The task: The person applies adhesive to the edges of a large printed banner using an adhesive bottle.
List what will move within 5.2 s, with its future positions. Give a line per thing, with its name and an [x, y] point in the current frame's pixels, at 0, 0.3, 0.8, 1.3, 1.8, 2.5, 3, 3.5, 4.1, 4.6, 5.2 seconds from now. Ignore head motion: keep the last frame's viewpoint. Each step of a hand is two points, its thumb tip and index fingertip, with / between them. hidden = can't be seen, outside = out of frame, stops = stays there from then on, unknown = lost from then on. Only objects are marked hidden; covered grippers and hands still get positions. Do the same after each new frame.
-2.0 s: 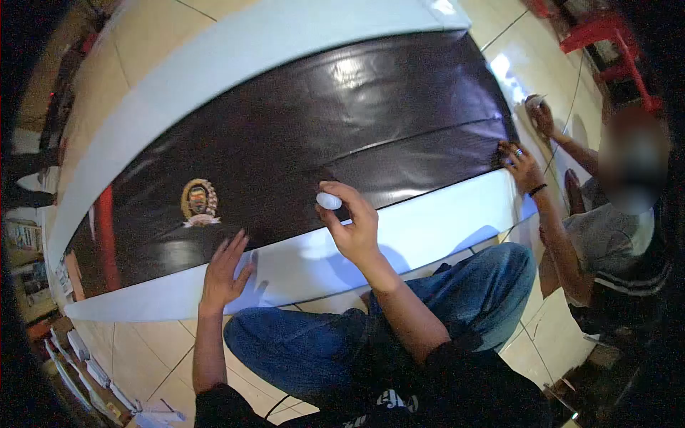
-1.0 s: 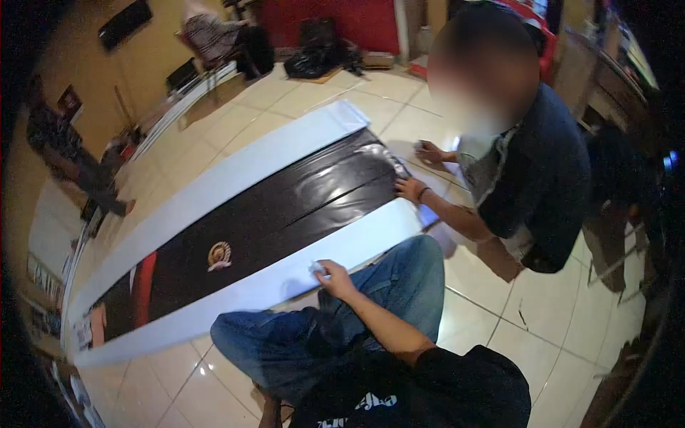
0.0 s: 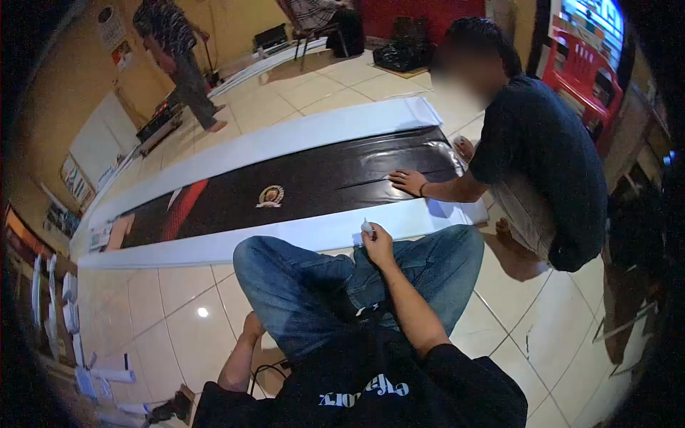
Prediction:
small white adhesive bottle: [368, 229] [353, 221] [366, 189] [274, 99] [341, 168] [363, 214] [319, 216] [321, 219] [325, 204] [311, 216] [298, 215]
left hand: [272, 317]/[269, 308] [290, 319]/[289, 303] [266, 301]/[269, 285] [265, 301]/[266, 288] [229, 262]/[231, 252] [293, 180]/[296, 176] [280, 186]/[282, 184] [275, 177]/[278, 172] [305, 152]/[306, 148] [304, 156]/[305, 151] [308, 183]/[310, 178]
right hand: [362, 232]/[366, 222] [348, 225]/[353, 219] [357, 194]/[362, 187] [268, 104]/[275, 99] [326, 175]/[340, 166] [353, 215]/[367, 210] [310, 216]/[319, 213] [311, 220]/[323, 215] [319, 208]/[324, 198] [307, 219]/[309, 211] [295, 220]/[297, 206]

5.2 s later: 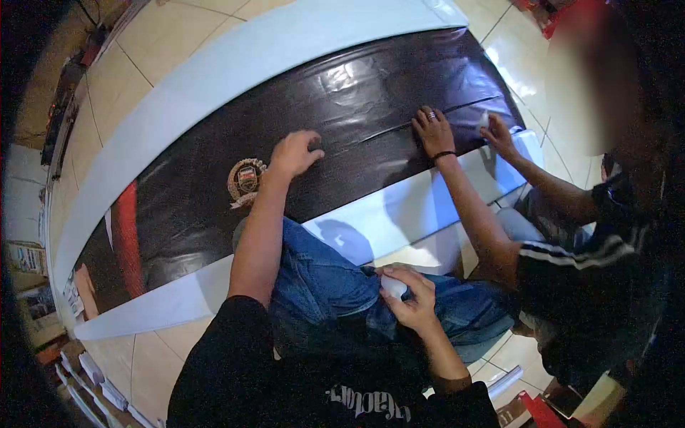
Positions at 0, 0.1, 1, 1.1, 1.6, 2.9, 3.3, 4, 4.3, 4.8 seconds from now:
small white adhesive bottle: [393, 286] [402, 297] [387, 313] [352, 274] [390, 229] [406, 227] [395, 229] [393, 190] [396, 180] [393, 178]
left hand: [319, 154]/[316, 139] [322, 167]/[318, 152] [255, 326]/[261, 307] [253, 323]/[260, 306] [243, 326]/[255, 305] [353, 156]/[341, 119] [358, 148]/[353, 125] [363, 145]/[362, 137] [361, 145]/[361, 136] [359, 154]/[349, 117]
right hand: [387, 290]/[383, 270] [392, 302]/[392, 282] [357, 311]/[373, 284] [312, 269]/[344, 228] [364, 233]/[378, 203] [392, 228]/[399, 216] [385, 230]/[391, 220] [381, 192]/[387, 183] [385, 183]/[391, 174] [382, 182]/[389, 172]

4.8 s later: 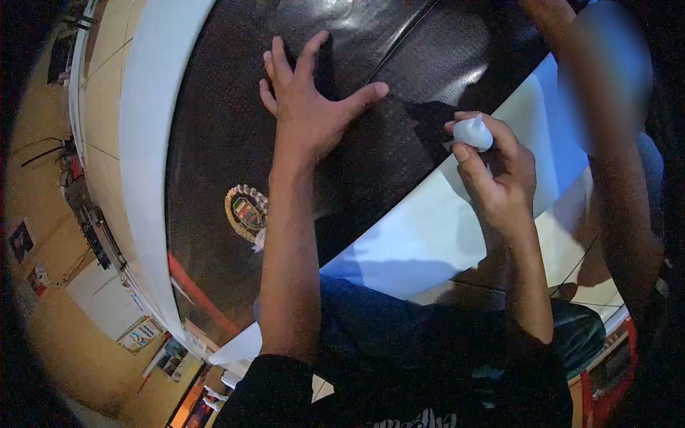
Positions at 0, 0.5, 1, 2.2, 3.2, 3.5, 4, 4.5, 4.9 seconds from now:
small white adhesive bottle: [473, 133] [459, 123] [454, 124] [411, 120] [405, 114] [405, 113] [405, 113] [409, 108] [412, 105]
left hand: [380, 97]/[320, 38] [372, 93]/[299, 37] unknown
right hand: [453, 149]/[458, 120] [445, 143]/[454, 111] [443, 144]/[457, 116] [416, 136]/[423, 115] [409, 128]/[418, 111] [408, 127]/[418, 113] [405, 126]/[416, 108] [410, 120]/[422, 106] [413, 117]/[423, 104]

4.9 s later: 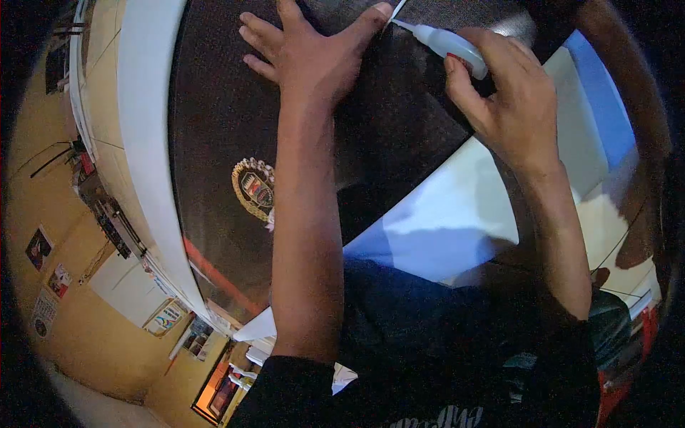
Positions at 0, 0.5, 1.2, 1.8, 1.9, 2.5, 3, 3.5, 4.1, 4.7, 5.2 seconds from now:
small white adhesive bottle: [449, 47] [456, 43] [487, 37] [585, 251] [584, 264] [576, 265] stops
right hand: [452, 62]/[464, 46] [454, 59]/[462, 31] [470, 62]/[488, 35] [556, 257]/[581, 234] [561, 268]/[586, 245] [555, 267]/[578, 248] [553, 266]/[575, 247] stops

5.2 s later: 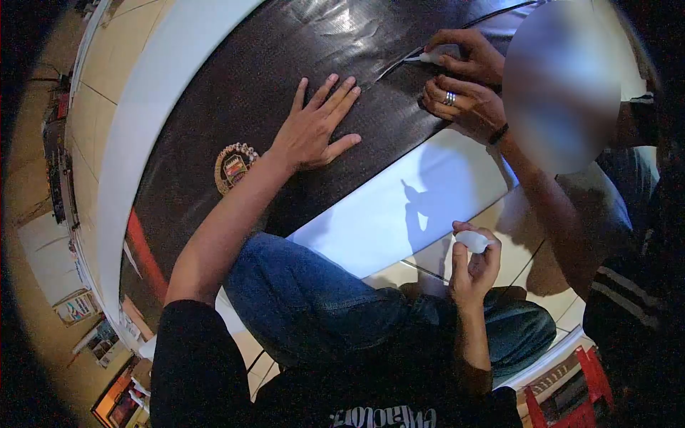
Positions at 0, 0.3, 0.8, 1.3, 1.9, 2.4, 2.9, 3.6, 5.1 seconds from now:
small white adhesive bottle: [472, 241] [472, 241] [472, 241] [472, 241] [469, 241] [465, 238] [405, 248] [443, 229] [513, 180]
right hand: [453, 244]/[470, 227] [453, 244]/[469, 227] [453, 244]/[469, 228] [453, 244]/[469, 228] [451, 243]/[468, 226] [446, 241]/[463, 225] [391, 253]/[403, 234] [421, 238]/[439, 218] [502, 183]/[508, 171]

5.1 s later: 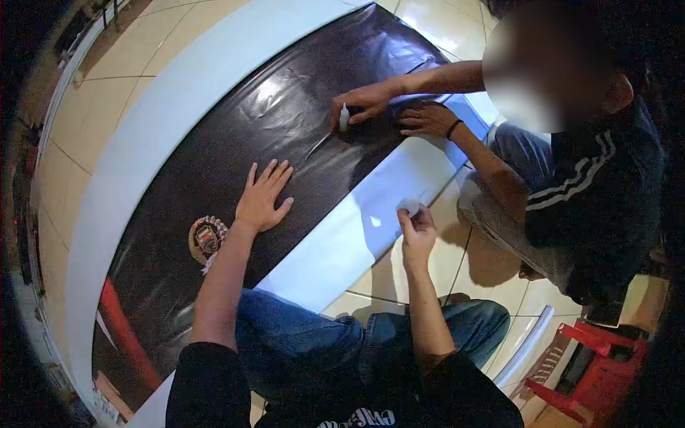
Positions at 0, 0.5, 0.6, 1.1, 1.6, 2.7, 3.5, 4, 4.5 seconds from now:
small white adhesive bottle: [409, 207] [392, 207] stops
right hand: [399, 211]/[405, 202] [383, 211]/[391, 202] stops

